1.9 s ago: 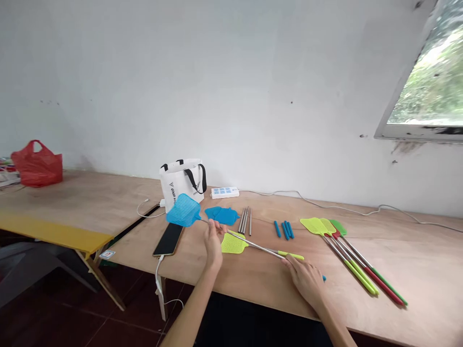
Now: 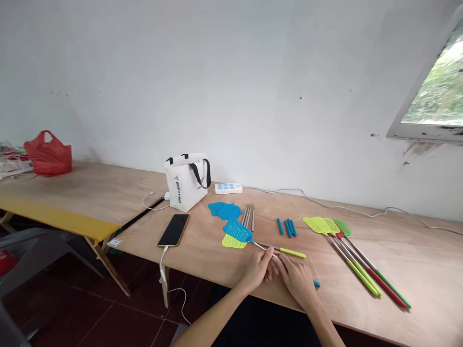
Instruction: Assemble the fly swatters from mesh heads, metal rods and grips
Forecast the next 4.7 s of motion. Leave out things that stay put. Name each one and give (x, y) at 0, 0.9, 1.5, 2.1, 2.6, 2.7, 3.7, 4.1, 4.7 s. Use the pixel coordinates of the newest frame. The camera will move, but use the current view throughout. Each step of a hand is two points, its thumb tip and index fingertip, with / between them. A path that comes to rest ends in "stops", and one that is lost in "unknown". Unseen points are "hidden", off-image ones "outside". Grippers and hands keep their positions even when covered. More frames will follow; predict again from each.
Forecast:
blue fly swatter: (265, 250) (260, 248) (260, 249) (261, 249) (257, 237) (259, 235) (261, 236) (258, 238) (252, 236)
left hand: (273, 246)/(282, 258) (258, 239)/(267, 249) (249, 237)/(255, 245) (259, 240)/(266, 252) (227, 217)/(233, 229) (219, 213)/(225, 225) (212, 210)/(223, 221) (206, 213)/(219, 220) (220, 217)/(234, 222)
right hand: (277, 260)/(275, 259) (277, 259)/(275, 263) (276, 259)/(276, 265) (276, 260)/(274, 263) (301, 256)/(299, 259) (309, 257)/(307, 259) (321, 261)/(320, 261) (319, 261)/(314, 261) (295, 258)/(289, 259)

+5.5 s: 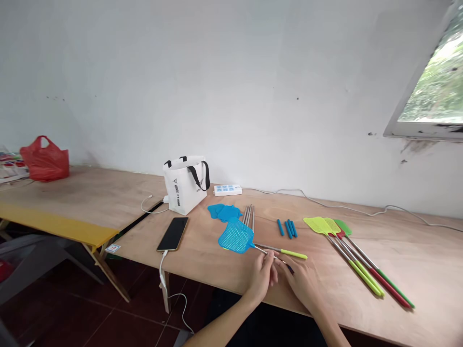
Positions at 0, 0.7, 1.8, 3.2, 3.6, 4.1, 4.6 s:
yellow-green fly swatter: (265, 247) (265, 247) (265, 247) (263, 240) (267, 248) (266, 243) (252, 232)
left hand: (270, 249)/(278, 258) (280, 258)/(279, 256) (277, 264)/(272, 277) (256, 233)/(264, 235) (270, 245)/(275, 249) (246, 228)/(253, 237) (189, 210)/(195, 219)
right hand: (280, 261)/(273, 257) (285, 259)/(280, 257) (291, 256)/(287, 249) (293, 255)/(287, 251) (285, 259)/(281, 254) (290, 258)/(288, 260) (321, 256)/(320, 253)

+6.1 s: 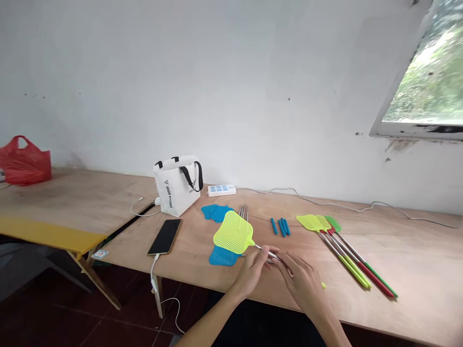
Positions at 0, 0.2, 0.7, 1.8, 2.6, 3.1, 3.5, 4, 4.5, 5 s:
yellow-green fly swatter: (266, 252) (265, 250) (243, 230) (272, 235) (260, 234) (258, 237) (262, 249) (264, 248) (271, 243) (257, 240)
left hand: (267, 245)/(280, 250) (267, 245)/(280, 253) (182, 208)/(190, 218) (197, 210)/(204, 219) (213, 216)/(226, 223) (233, 224)/(247, 234) (261, 243)/(275, 251) (275, 252)/(278, 250) (266, 244)/(274, 247) (253, 234)/(263, 239)
right hand: (277, 261)/(272, 260) (277, 261)/(272, 261) (325, 254)/(323, 251) (362, 264)/(365, 262) (321, 252)/(319, 249) (294, 250)/(292, 252) (277, 255)/(273, 257) (280, 252)/(277, 254) (287, 250)/(284, 253) (280, 253)/(275, 253)

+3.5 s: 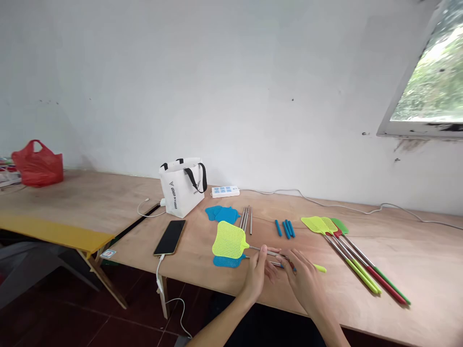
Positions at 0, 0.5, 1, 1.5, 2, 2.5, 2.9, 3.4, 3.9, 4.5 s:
blue fly swatter: (247, 257) (247, 257) (247, 257) (247, 257) (247, 257) (263, 253) (260, 254) (262, 255) (262, 253) (262, 249)
yellow-green fly swatter: (266, 252) (268, 250) (275, 245) (261, 242) (258, 248) (262, 249) (259, 255) (254, 262) (258, 260) (260, 254)
left hand: (265, 245)/(279, 253) (280, 254)/(283, 253) (270, 246)/(279, 249) (257, 236)/(267, 241) (282, 267)/(281, 280) (272, 263)/(272, 270) (277, 268)/(276, 277) (278, 268)/(279, 276) (274, 264)/(274, 272) (275, 268)/(274, 265)
right hand: (282, 257)/(278, 259) (285, 254)/(282, 257) (291, 252)/(289, 255) (284, 255)/(279, 256) (285, 256)/(280, 257) (291, 258)/(286, 256) (285, 263)/(281, 259) (283, 266)/(278, 264) (287, 263)/(282, 260) (289, 262)/(281, 257)

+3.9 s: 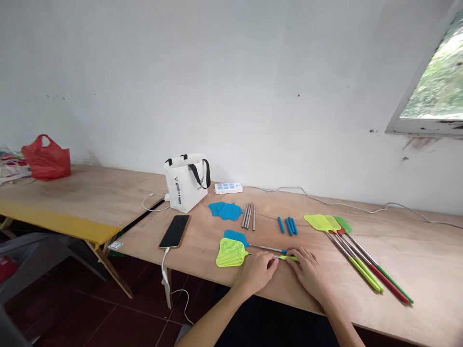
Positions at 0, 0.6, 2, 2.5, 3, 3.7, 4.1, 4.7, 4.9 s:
yellow-green fly swatter: (260, 254) (262, 249) (262, 244) stops
left hand: (277, 259)/(276, 267) (277, 263)/(276, 260) (270, 259)/(272, 257) (269, 257)/(272, 253) (268, 257)/(270, 251) (269, 256)/(269, 259) stops

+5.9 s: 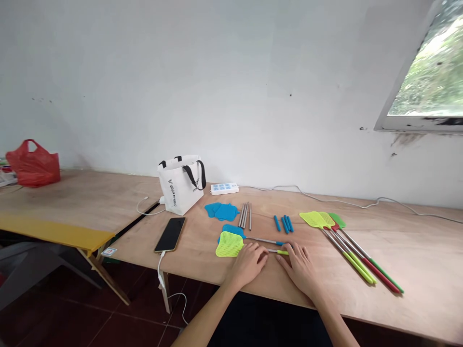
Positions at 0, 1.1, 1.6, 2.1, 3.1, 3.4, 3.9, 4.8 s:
blue fly swatter: (260, 241) (258, 243) (316, 226) (330, 241) (332, 244) stops
yellow-green fly swatter: (258, 249) (255, 249) (313, 228) (325, 243) stops
left hand: (267, 256)/(268, 256) (271, 260)/(273, 263) (271, 260)/(272, 264) (270, 260)/(272, 265) (271, 261)/(273, 265) (269, 259)/(271, 261) (268, 258)/(272, 253) (268, 258)/(271, 253)
right hand: (279, 256)/(280, 251) (283, 257)/(280, 261) (326, 244)/(327, 247) (336, 253)/(338, 258) (309, 250)/(306, 250) (283, 258)/(277, 251) (280, 259)/(273, 251) (279, 257)/(273, 251)

